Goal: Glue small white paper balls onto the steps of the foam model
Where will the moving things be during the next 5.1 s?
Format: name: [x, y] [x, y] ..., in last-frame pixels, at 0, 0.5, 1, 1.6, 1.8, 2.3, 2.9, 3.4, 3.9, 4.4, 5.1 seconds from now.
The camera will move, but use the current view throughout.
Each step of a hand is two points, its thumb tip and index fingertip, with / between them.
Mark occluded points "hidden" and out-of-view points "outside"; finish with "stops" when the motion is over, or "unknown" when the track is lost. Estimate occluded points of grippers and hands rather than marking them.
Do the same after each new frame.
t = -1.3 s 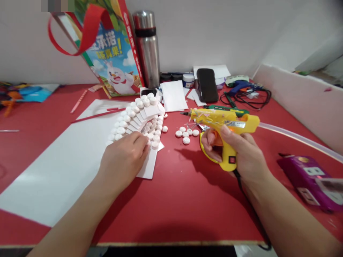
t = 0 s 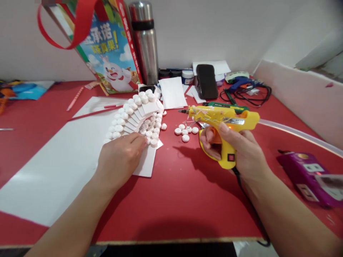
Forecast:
yellow hot glue gun: [226, 121] [225, 121] [228, 120] [245, 115] [249, 114] [244, 117] [239, 115] [240, 116] [241, 115] [235, 116] [254, 110]
small white paper ball: [185, 138] [185, 138] [185, 138] [188, 139] [186, 138] [179, 136] [183, 145] [187, 149] [193, 154] [199, 159] [190, 146]
left hand: [143, 142]/[144, 145] [142, 143]/[146, 142] [152, 161]/[161, 138] [185, 142]/[189, 140] [184, 139]/[185, 143] [185, 142]/[180, 135] [181, 145]/[178, 148] [194, 153]/[188, 152] [186, 152]/[189, 156] [201, 159]/[207, 157] [182, 128]/[183, 128]
right hand: [217, 124]/[210, 139] [218, 123]/[209, 138] [220, 123]/[212, 139] [237, 113]/[225, 132] [242, 110]/[227, 132] [234, 117]/[222, 135] [228, 116]/[219, 133] [230, 115]/[222, 133] [228, 115]/[220, 133] [225, 118]/[216, 133] [239, 110]/[229, 126]

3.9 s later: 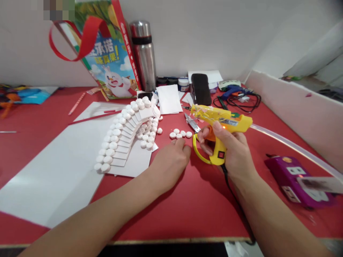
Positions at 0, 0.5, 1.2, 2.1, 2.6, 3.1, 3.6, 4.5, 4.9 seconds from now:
yellow hot glue gun: [222, 121] [218, 122] [233, 117] [235, 118] [210, 130] [215, 124] [234, 116] stops
small white paper ball: [185, 157] [190, 161] [184, 149] stops
small white paper ball: [179, 136] [179, 136] [179, 136] [180, 136] [158, 130] [154, 133] [165, 140] [176, 142] [176, 142]
left hand: [180, 155]/[183, 159] [192, 161]/[197, 159] [175, 132]/[176, 132] [178, 138]/[180, 138] [158, 132]/[158, 124] [155, 129]/[156, 133] [167, 140]/[169, 137] [171, 137]/[171, 136] [178, 142]/[174, 140]
right hand: [212, 121]/[207, 136] [209, 123]/[203, 136] [222, 117]/[214, 131] [225, 115]/[214, 131] [202, 131]/[195, 141] [206, 126]/[198, 136] [227, 114]/[217, 126] [226, 115]/[216, 128] [227, 115]/[216, 130]

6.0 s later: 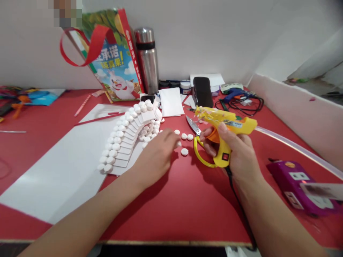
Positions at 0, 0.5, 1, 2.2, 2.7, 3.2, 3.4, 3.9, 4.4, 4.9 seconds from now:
yellow hot glue gun: [226, 124] [205, 135] [200, 136] [201, 136] [201, 135] [205, 133] [209, 131] [214, 128] stops
small white paper ball: [179, 143] [161, 129] [161, 130] [162, 130] [161, 129] [158, 127] [146, 128] [141, 142] stops
left hand: [173, 144]/[178, 143] [163, 129]/[163, 125] [163, 130]/[163, 128] [164, 131]/[163, 128] [162, 131]/[160, 126] [159, 129]/[159, 124] [148, 130]/[147, 124] [139, 143]/[140, 146] [136, 141]/[138, 147] [136, 142]/[136, 146]
right hand: [217, 123]/[208, 134] [196, 139]/[196, 152] [191, 142]/[194, 155] [191, 141]/[196, 156] [191, 142]/[197, 156] [195, 137]/[197, 152] [200, 132]/[199, 147] [206, 129]/[203, 142] [205, 129]/[200, 143] [204, 131]/[200, 145]

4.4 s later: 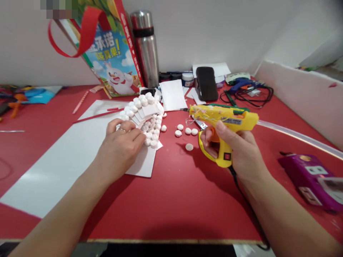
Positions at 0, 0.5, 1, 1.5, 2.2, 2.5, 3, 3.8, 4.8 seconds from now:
yellow hot glue gun: [225, 121] [224, 121] [224, 121] [230, 119] [245, 114] [244, 114] [231, 120] [210, 130] [209, 131]
small white paper ball: [178, 133] [178, 133] [178, 133] [178, 133] [179, 133] [181, 134] [165, 124] stops
left hand: [137, 137]/[141, 144] [138, 139]/[138, 143] [140, 137]/[138, 145] [125, 126]/[134, 121] [177, 131]/[178, 131] [179, 133]/[178, 139] [163, 127]/[164, 120] [164, 128]/[164, 123] [165, 129]/[163, 123]
right hand: [215, 121]/[209, 138] [213, 124]/[209, 139] [212, 124]/[208, 139] [219, 119]/[214, 135] [234, 111]/[225, 128] [234, 111]/[223, 127] [219, 123]/[209, 131] [199, 137]/[204, 152] [197, 137]/[205, 152]

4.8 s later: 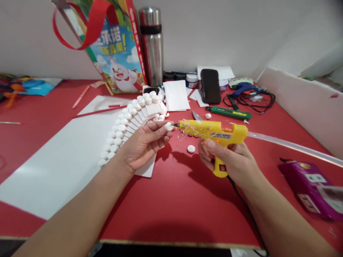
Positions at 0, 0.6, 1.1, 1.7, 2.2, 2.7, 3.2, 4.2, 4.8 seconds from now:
yellow hot glue gun: [215, 134] [214, 135] [225, 129] [225, 128] [225, 129] [224, 128] [224, 128] [225, 128] [240, 121]
small white paper ball: [169, 126] [168, 125] [155, 123] [143, 144] [142, 144] [142, 144] [142, 144] [142, 143] hidden
left hand: [169, 129]/[167, 123] [169, 128]/[166, 121] [158, 126]/[156, 117] [142, 148]/[145, 147] [142, 148]/[144, 145] [138, 148]/[140, 142] [139, 145]/[141, 144] [139, 146]/[141, 147] [146, 132]/[158, 134]
right hand: [203, 140]/[209, 155] [202, 142]/[208, 157] [212, 133]/[215, 152] [213, 132]/[215, 152] [212, 133]/[213, 151] [211, 133]/[213, 151] [210, 133]/[213, 151] [211, 133]/[213, 150] [227, 122]/[220, 134]

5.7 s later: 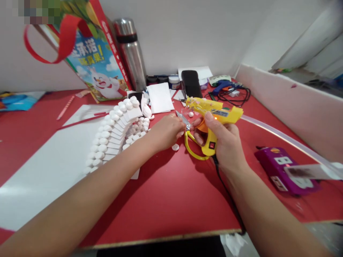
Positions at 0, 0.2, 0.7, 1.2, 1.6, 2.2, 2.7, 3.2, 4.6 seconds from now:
yellow hot glue gun: [214, 114] [216, 113] [189, 129] [186, 133] [187, 132] [185, 134] [191, 129] [193, 124] [192, 124]
small white paper ball: [181, 130] [182, 129] [139, 127] [141, 129] [142, 130] [141, 128] [138, 128] [125, 148] [124, 147]
left hand: [180, 131]/[181, 136] [179, 129]/[182, 130] [142, 129]/[144, 123] [145, 130]/[148, 123] [145, 130]/[147, 127] [144, 129]/[145, 122] [140, 128]/[141, 123] [126, 154]/[128, 146] [123, 156]/[125, 154]
right hand: [205, 111]/[197, 125] [206, 112]/[198, 125] [180, 135]/[180, 148] [174, 139]/[182, 154] [174, 139]/[183, 154] [173, 141]/[183, 156] [179, 135]/[184, 150] [184, 128]/[184, 143] [182, 129]/[184, 141]

